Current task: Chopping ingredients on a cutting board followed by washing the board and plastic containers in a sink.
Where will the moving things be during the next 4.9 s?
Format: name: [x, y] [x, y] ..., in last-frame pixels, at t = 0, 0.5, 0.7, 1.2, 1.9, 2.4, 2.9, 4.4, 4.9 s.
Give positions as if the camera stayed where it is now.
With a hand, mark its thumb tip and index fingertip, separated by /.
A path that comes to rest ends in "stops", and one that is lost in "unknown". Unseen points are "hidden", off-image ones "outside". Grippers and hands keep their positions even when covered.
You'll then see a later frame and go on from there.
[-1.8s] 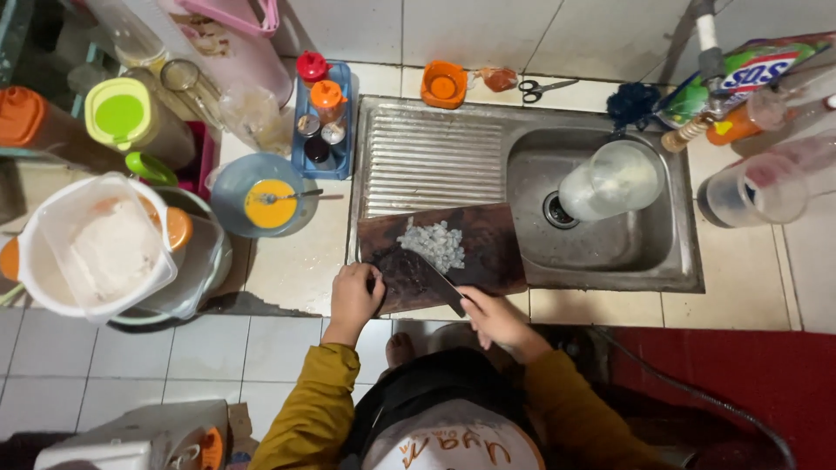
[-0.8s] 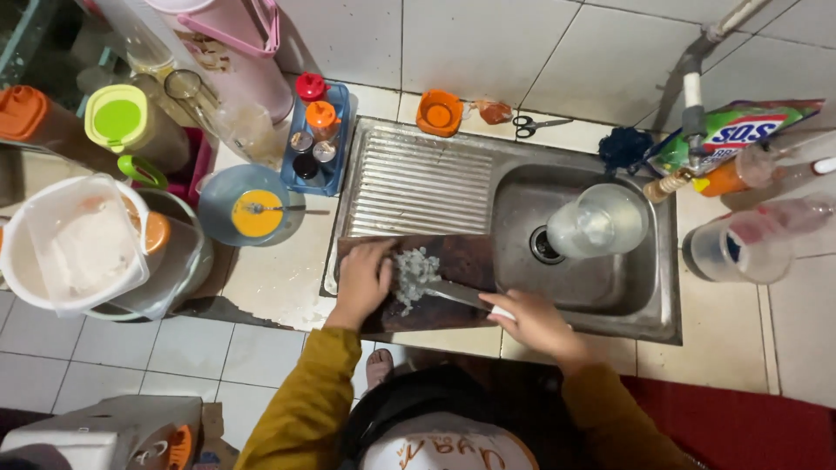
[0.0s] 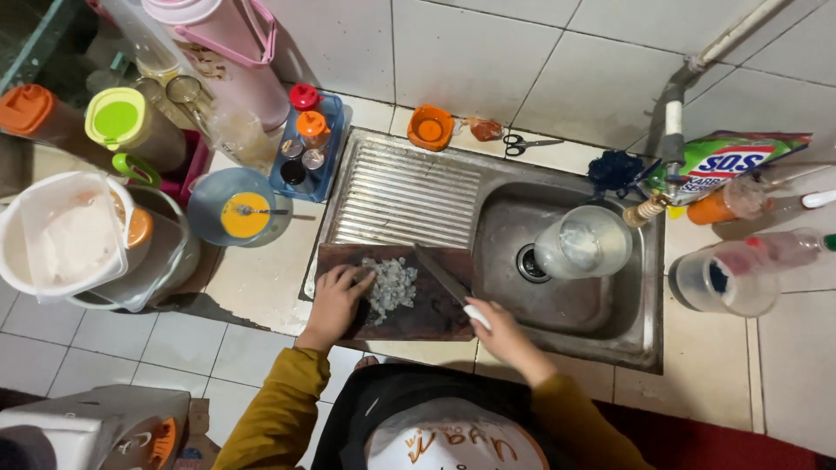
white-handled kitchen knife: [452, 287] [444, 301] [446, 284] [465, 276] [474, 287] [461, 280] [436, 240] [430, 297] [433, 276]
left hand: [362, 292]/[375, 277] [367, 293]/[366, 289] [362, 293]/[360, 291] [399, 247]/[392, 245] [411, 246]/[404, 244] [396, 257]/[395, 250] [376, 272]/[372, 273] [348, 303]/[357, 277] [361, 328]/[360, 288]
right hand: [472, 322]/[466, 300] [476, 333]/[464, 318] [470, 319]/[461, 302] [484, 315]/[479, 298] [493, 325]/[489, 307] [484, 320]/[478, 302] [466, 248]/[459, 248] [457, 322]/[447, 307] [448, 315]/[443, 297]

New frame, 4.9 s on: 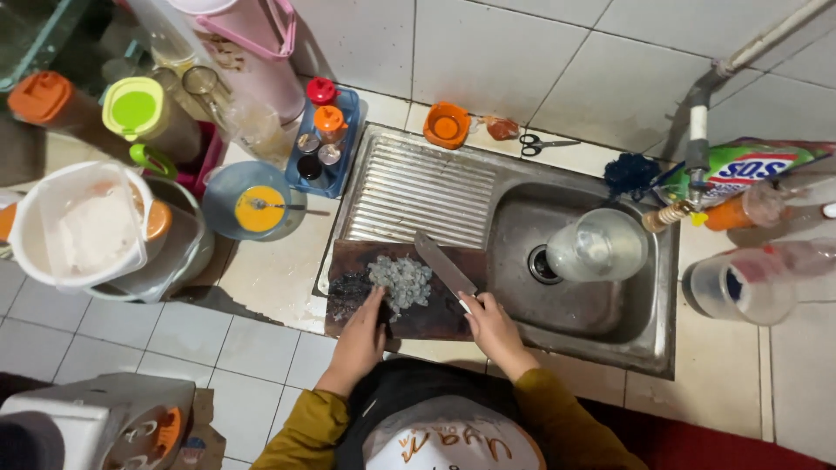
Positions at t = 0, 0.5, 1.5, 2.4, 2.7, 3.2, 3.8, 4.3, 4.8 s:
left hand: [381, 329]/[381, 288] [371, 295]/[372, 284] outside outside outside outside outside outside outside
right hand: [466, 316]/[462, 298] [471, 317]/[465, 297] outside outside outside outside outside outside outside

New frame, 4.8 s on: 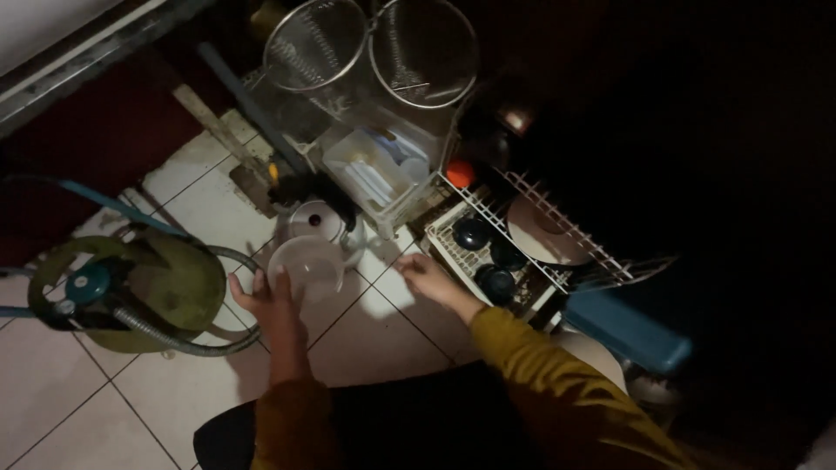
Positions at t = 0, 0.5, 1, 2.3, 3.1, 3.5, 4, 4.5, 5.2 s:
round clear plastic container: [307, 269] [306, 277] [325, 259] [331, 255] [302, 255] [311, 242] [298, 252] [313, 244] [321, 243]
left hand: [281, 264]/[230, 280] [279, 269]/[236, 281] [300, 251]/[265, 264] [304, 257]/[274, 264] [272, 256]/[241, 265] [285, 247]/[257, 253] [271, 254]/[245, 261] [287, 245]/[263, 249] [296, 245]/[271, 247]
right hand: [402, 271]/[399, 264] [363, 225]/[363, 196] [396, 204]/[412, 178] [359, 209]/[374, 173] [406, 193]/[400, 172] [400, 195]/[400, 171] [397, 194]/[403, 172] [391, 187]/[408, 159] [392, 187]/[411, 155]

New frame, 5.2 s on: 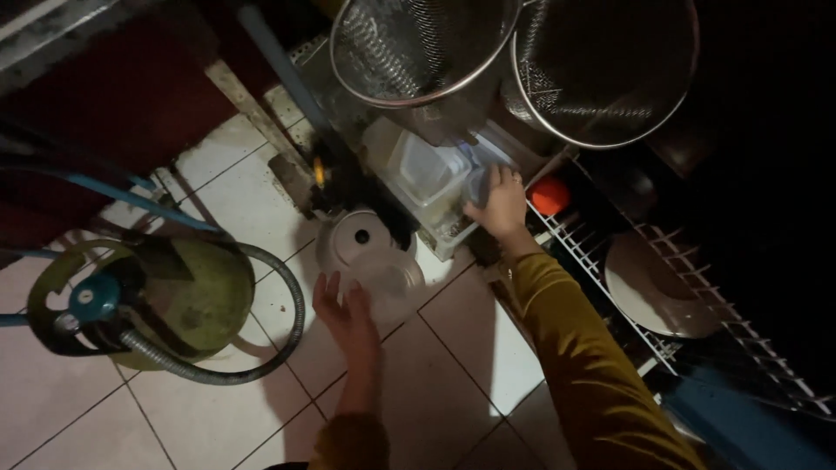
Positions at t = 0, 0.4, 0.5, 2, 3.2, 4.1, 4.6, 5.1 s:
round clear plastic container: [384, 286] [411, 277] [411, 276] [473, 315] [468, 329] [459, 308] [497, 400] hidden
round translucent plastic lid: hidden hidden hidden hidden hidden [545, 271] outside hidden
left hand: [352, 285]/[320, 279] [382, 272]/[347, 267] [382, 271]/[349, 266] [455, 303]/[419, 289] [442, 318]/[416, 293] [438, 296]/[404, 280] [490, 407]/[436, 360] unknown
right hand: [466, 204]/[495, 166] [473, 209]/[494, 172] [477, 212]/[491, 173] [556, 314]/[578, 297] [524, 261]/[548, 248] [567, 278]/[568, 274] outside unknown

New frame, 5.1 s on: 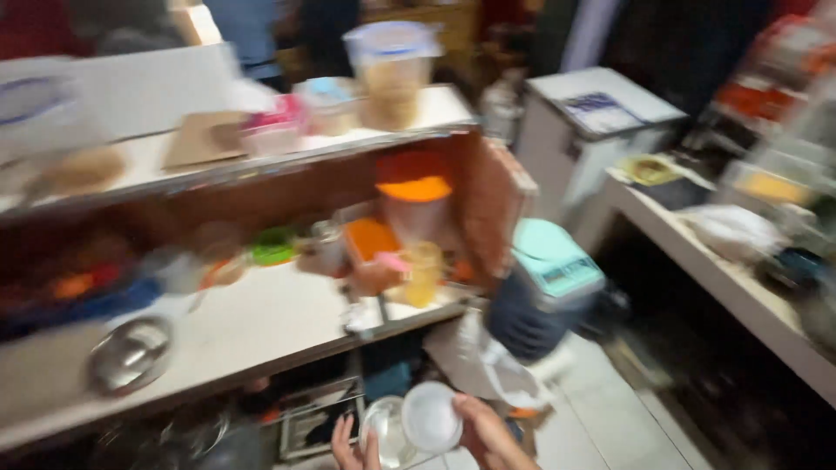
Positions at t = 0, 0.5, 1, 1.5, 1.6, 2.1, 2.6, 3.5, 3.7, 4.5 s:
round clear plastic container: [389, 431] [816, 443] outside outside outside outside stops
round translucent plastic lid: [432, 416] outside outside outside outside outside stops
left hand: [387, 423]/[354, 408] [790, 417]/[758, 393] outside outside outside outside outside outside outside outside
right hand: [457, 403]/[453, 400] outside outside outside outside outside outside outside outside outside

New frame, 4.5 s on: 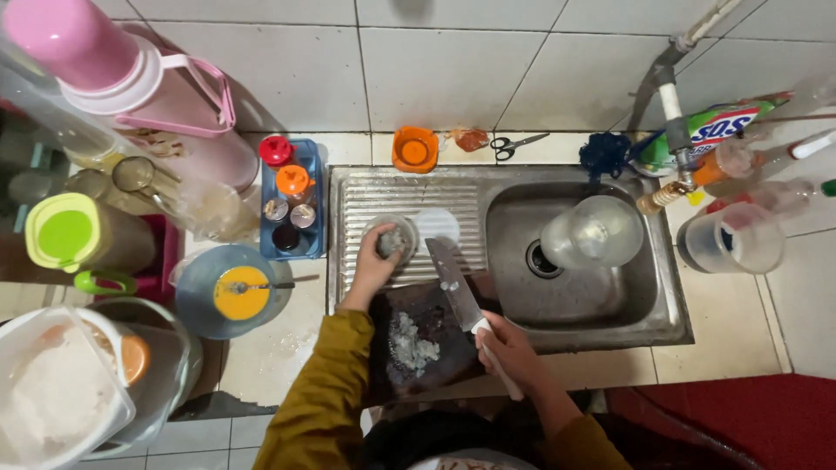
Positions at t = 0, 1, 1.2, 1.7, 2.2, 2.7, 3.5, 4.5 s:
white-handled kitchen knife: [468, 311] [466, 352] [462, 363] [447, 375] [415, 371] [468, 314] [461, 336] [456, 344]
left hand: [399, 253]/[394, 230] [406, 297]/[414, 293] [421, 335]/[425, 322] [433, 353]/[425, 329] [392, 334]/[392, 331] [369, 242]/[367, 239] [396, 318]/[394, 309] [381, 261]/[378, 255]
right hand: [480, 331]/[469, 317] [482, 372]/[475, 353] [476, 386]/[469, 367] [453, 399]/[451, 378] [425, 401]/[426, 372] [478, 333]/[463, 327] [475, 354]/[469, 335] [462, 364]/[463, 342]

